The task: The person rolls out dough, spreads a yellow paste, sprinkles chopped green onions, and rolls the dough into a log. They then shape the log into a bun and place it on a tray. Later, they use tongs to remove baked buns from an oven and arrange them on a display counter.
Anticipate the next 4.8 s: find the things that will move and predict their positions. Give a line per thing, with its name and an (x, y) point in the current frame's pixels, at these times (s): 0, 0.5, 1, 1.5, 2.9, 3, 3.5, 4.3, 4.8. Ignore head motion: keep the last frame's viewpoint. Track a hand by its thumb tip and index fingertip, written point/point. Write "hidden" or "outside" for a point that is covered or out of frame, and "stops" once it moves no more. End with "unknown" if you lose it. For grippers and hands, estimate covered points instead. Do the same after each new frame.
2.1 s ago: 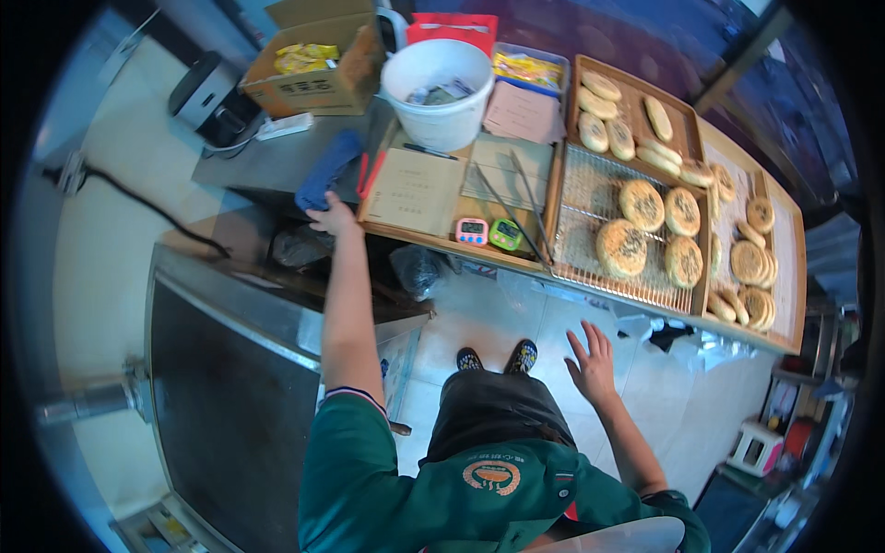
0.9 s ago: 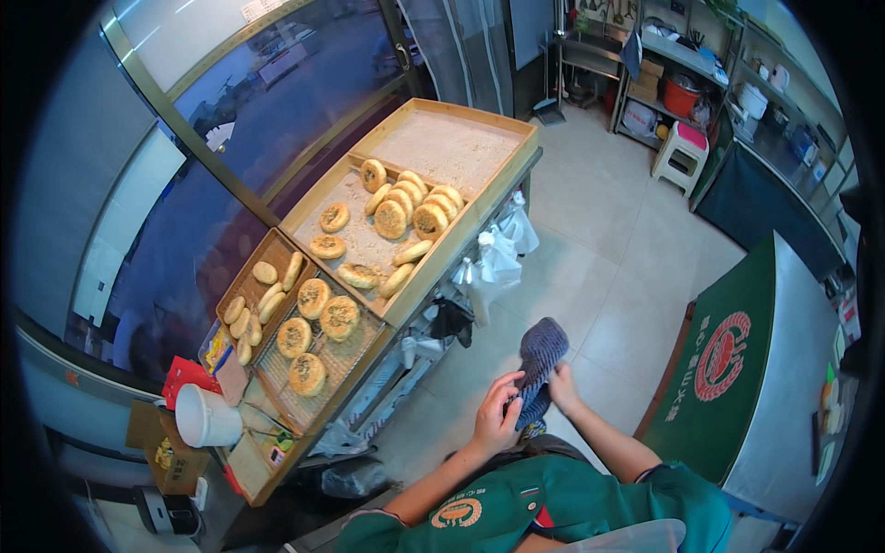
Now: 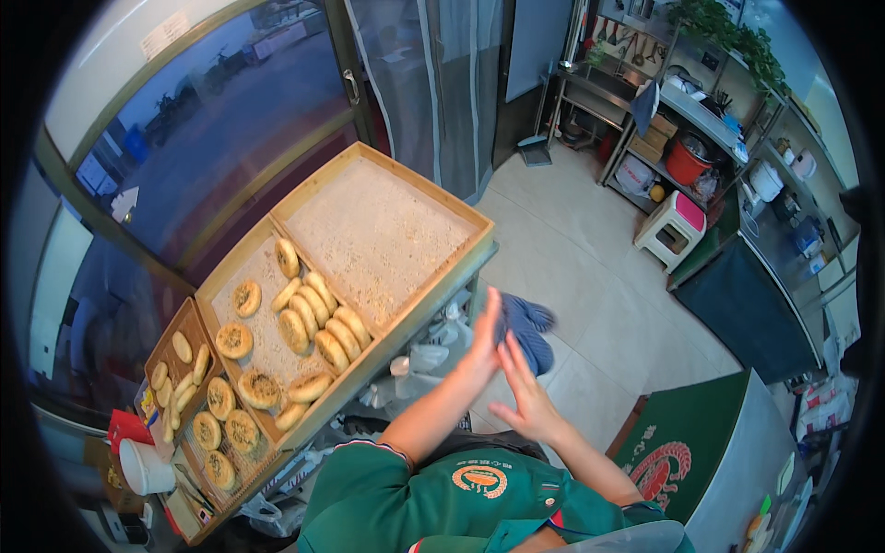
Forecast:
blue knit work gloves: (526, 332) (566, 273) (621, 189) (594, 171) (591, 174) (587, 177) (556, 203) (484, 373) (474, 522)
gray mesh door curtain: (429, 90) (429, 90) (429, 90) (417, 50) (422, 66) (421, 73) (422, 86) stops
sliding glass door: hidden hidden (457, 44) (457, 44) (451, 18) (447, 22) (445, 36) hidden hidden
left hand: (493, 291)/(514, 299) (605, 243)/(596, 239) (362, 107)/(361, 108) (405, 88)/(393, 81) (423, 73)/(414, 69) (411, 80)/(400, 77) (423, 139)/(428, 138) (496, 367)/(493, 352) outside
right hand: (491, 403)/(507, 347) (578, 243)/(560, 242) (626, 154)/(620, 154) (592, 138)/(589, 138) (578, 145)/(578, 147) (578, 148)/(577, 150) (564, 160)/(552, 165) (500, 353)/(496, 359) (467, 512)/(462, 514)

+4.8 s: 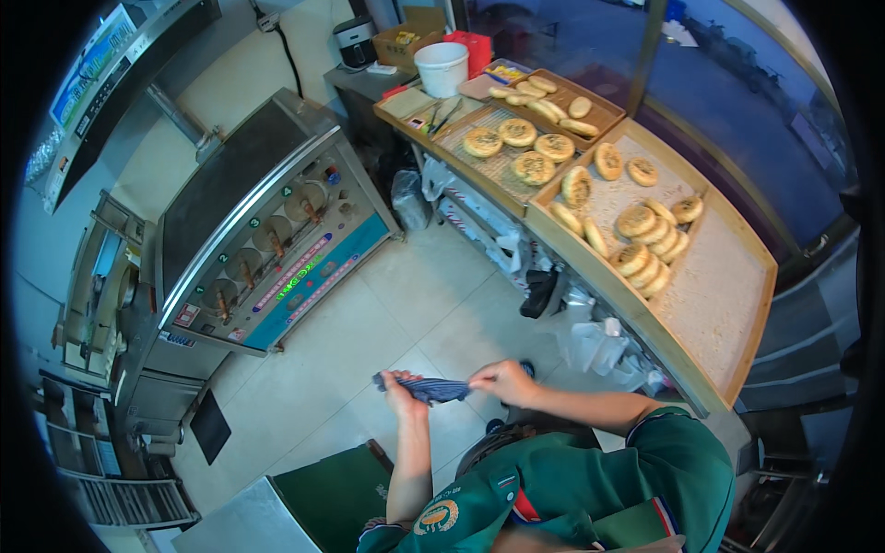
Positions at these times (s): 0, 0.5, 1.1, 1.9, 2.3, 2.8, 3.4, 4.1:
blue knit work gloves: (426, 388) (363, 338) (368, 116) (389, 82) (389, 82) (389, 82) hidden hidden
metal tongs: (444, 116) (444, 116) (444, 116) (451, 128) (408, 199) (336, 266) (319, 312) (289, 319)
wire oven rack with wooden handle (no. 2): (249, 271) (249, 271) (249, 271) (249, 271) (249, 271) (249, 271) (244, 268) (273, 313)
left hand: (379, 371)/(396, 376) (331, 307)/(335, 310) (346, 72)/(346, 69) (357, 267)/(357, 269) (332, 317)/(329, 319) (298, 324)/(295, 324) (270, 280)/(270, 288) (313, 366)/(315, 375)
right hand: (473, 386)/(470, 381) (450, 223)/(450, 213) (438, 144)/(461, 124) (428, 154)/(446, 152) (398, 232)/(410, 230) (345, 285)/(353, 289) (330, 324)/(337, 330) (306, 319)/(309, 324)

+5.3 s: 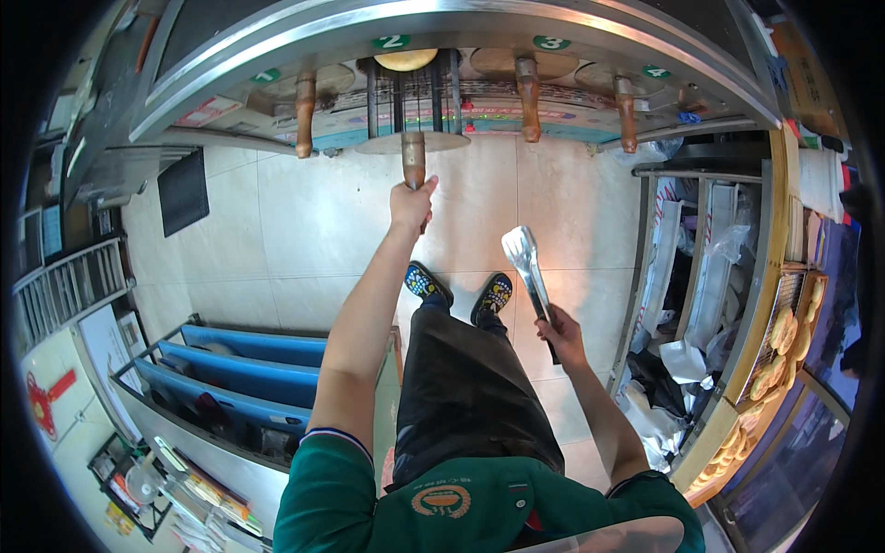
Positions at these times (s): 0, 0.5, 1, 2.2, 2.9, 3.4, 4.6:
metal tongs: (534, 288) (542, 259) (527, 204) (486, 283) (634, 237) (755, 350) (753, 213)
wire oven rack with wooden handle (no. 2): (413, 104) (414, 130) (430, 230) (422, 210) (408, 112) (382, 78) (387, 78)
oblong baked bun: hidden hidden hidden (430, 271) (630, 179) (779, 329) (801, 295)
round pale bun: (407, 58) (405, 74) (425, 294) (417, 227) (388, 59) hidden hidden
round pale bun: hidden hidden (424, 134) (415, 104) hidden hidden hidden
left hand: (436, 177)/(426, 195) (435, 225)/(427, 244) (445, 387)/(441, 389) (442, 330)/(436, 340) (403, 187)/(392, 204) (377, 95)/(363, 110) (366, 111)/(343, 101)
right hand: (538, 322)/(540, 306) (550, 296)/(551, 276) (542, 241)/(534, 224) (516, 302)/(507, 279) (629, 277)/(622, 263) (749, 356)/(746, 347) (752, 240)/(762, 235)

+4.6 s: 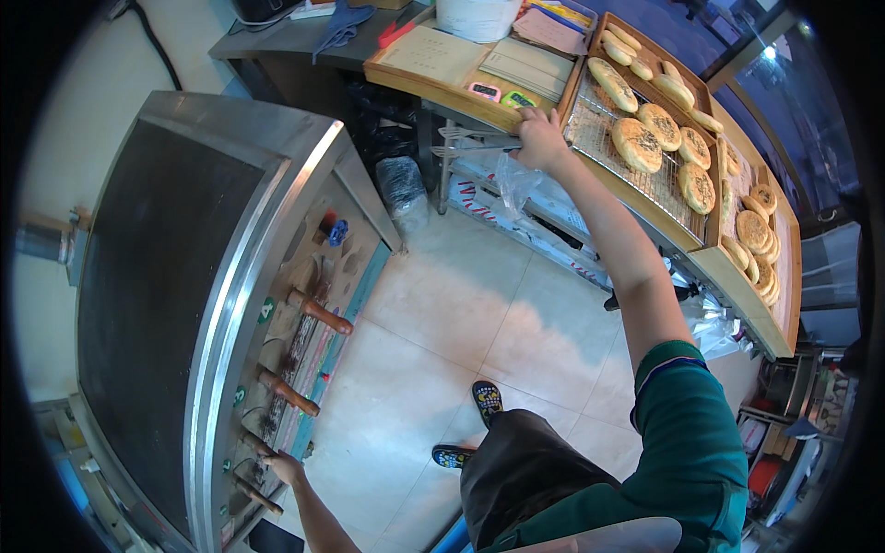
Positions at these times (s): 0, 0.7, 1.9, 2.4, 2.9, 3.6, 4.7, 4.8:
metal tongs: (484, 142) (527, 345) (342, 512) (357, 455) (645, 238) (447, 457) (485, 339) (569, 271)
wire oven rack with wooden handle (no. 1): (253, 494) (253, 494) (339, 493) (335, 510) (334, 521) (341, 507) (350, 508) (347, 513)
oblong baked bun: hidden hidden (310, 520) (298, 447) (652, 185) hidden (671, 175) (671, 175)
oblong baked bun: hidden hidden (248, 432) (250, 470) (246, 486) (254, 463) (456, 246) (569, 173)
oblong baked bun: hidden hidden (268, 462) (270, 492) (266, 502) (273, 486) (289, 490) (286, 494)
left hand: (275, 449)/(262, 456) (267, 487)/(255, 507) (448, 544)/(451, 547) (440, 545)/outside (428, 546)/(433, 551) (447, 542)/(452, 549) (465, 544)/(465, 549) (461, 545)/(461, 552)
right hand: (514, 156)/(516, 133) (538, 363)/(549, 363) (364, 514)/(365, 513) (388, 472)/(377, 460) (643, 251)/(635, 253) (474, 463)/(476, 463) (498, 368)/(492, 368) (570, 293)/(561, 301)

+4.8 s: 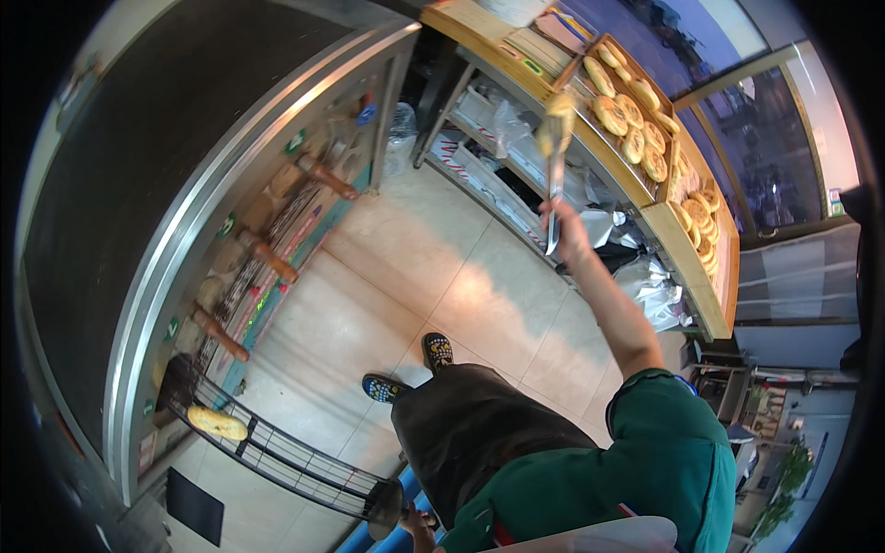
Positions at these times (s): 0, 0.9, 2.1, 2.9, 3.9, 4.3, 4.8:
metal tongs: (555, 182) (262, 419) (526, 246) (679, 130) (674, 207) (686, 202) (713, 259)
wire oven rack with wooden handle (no. 1): (283, 453) (296, 431) (180, 397) hidden hidden hidden hidden
oblong baked bun: (557, 124) hidden (655, 133) stops
oblong baked bun: (217, 423) (219, 418) (497, 210) (664, 109) stops
round seed-topped bun: (654, 165) (654, 165) (654, 165) (654, 165) (672, 187) (685, 183) (684, 180)
left hand: (409, 501)/(409, 510) (429, 493)/(421, 492) (204, 388)/(179, 402) (504, 142)/(504, 111) (546, 95)/(551, 74) (542, 87)/(539, 68) (645, 148)/(653, 121)
right hand: (553, 200)/(545, 207) (279, 422)/(285, 423) (546, 268)/(532, 264) (680, 132)/(676, 140) (681, 218)/(671, 219) (687, 206)/(681, 209) (724, 280)/(727, 271)

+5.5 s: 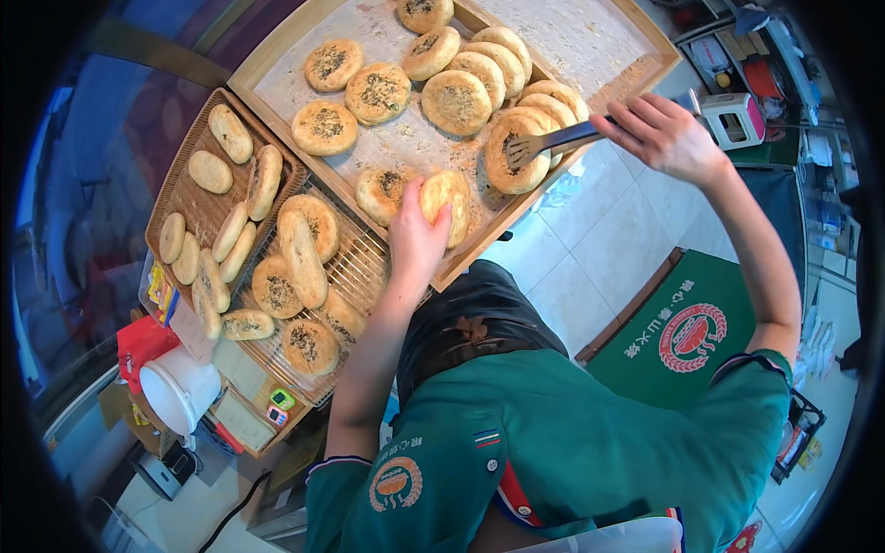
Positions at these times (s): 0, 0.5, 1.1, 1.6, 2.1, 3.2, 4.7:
metal tongs: (588, 131) (623, 118) (535, 52) (487, 40) (496, 83) (443, 15) (383, 65)
round seed-topped bun: (444, 207) (496, 166) (486, 171) stops
round seed-topped bun: (325, 127) (325, 127) (330, 127) (402, 126) (477, 182) stops
round seed-topped bun: (430, 53) (430, 53) (430, 53) (427, 54) (435, 54) (451, 206) (451, 206)
round seed-topped bun: (425, 12) (425, 12) (425, 12) (425, 12) (425, 12) (409, 11) (425, 227)
round seed-topped bun: (332, 65) (332, 65) (332, 65) (332, 65) (332, 65) (332, 65) (311, 63)
round seed-topped bun: (387, 195) (387, 195) (387, 195) (387, 195) (387, 195) (393, 192) (326, 147)
left hand: (443, 203)/(421, 173) (532, 181)/(503, 143) (314, 112)/(280, 110) (393, 140)/(401, 116) (469, 188)/(456, 153) (393, 195)/(359, 167) (449, 233)/(413, 218)
right hand: (631, 126)/(596, 110) (685, 141)/(672, 112) (544, 71)/(551, 73) (481, 43)/(499, 55) (544, 130)/(538, 102) (463, 35)/(469, 27) (406, 72)/(399, 72)

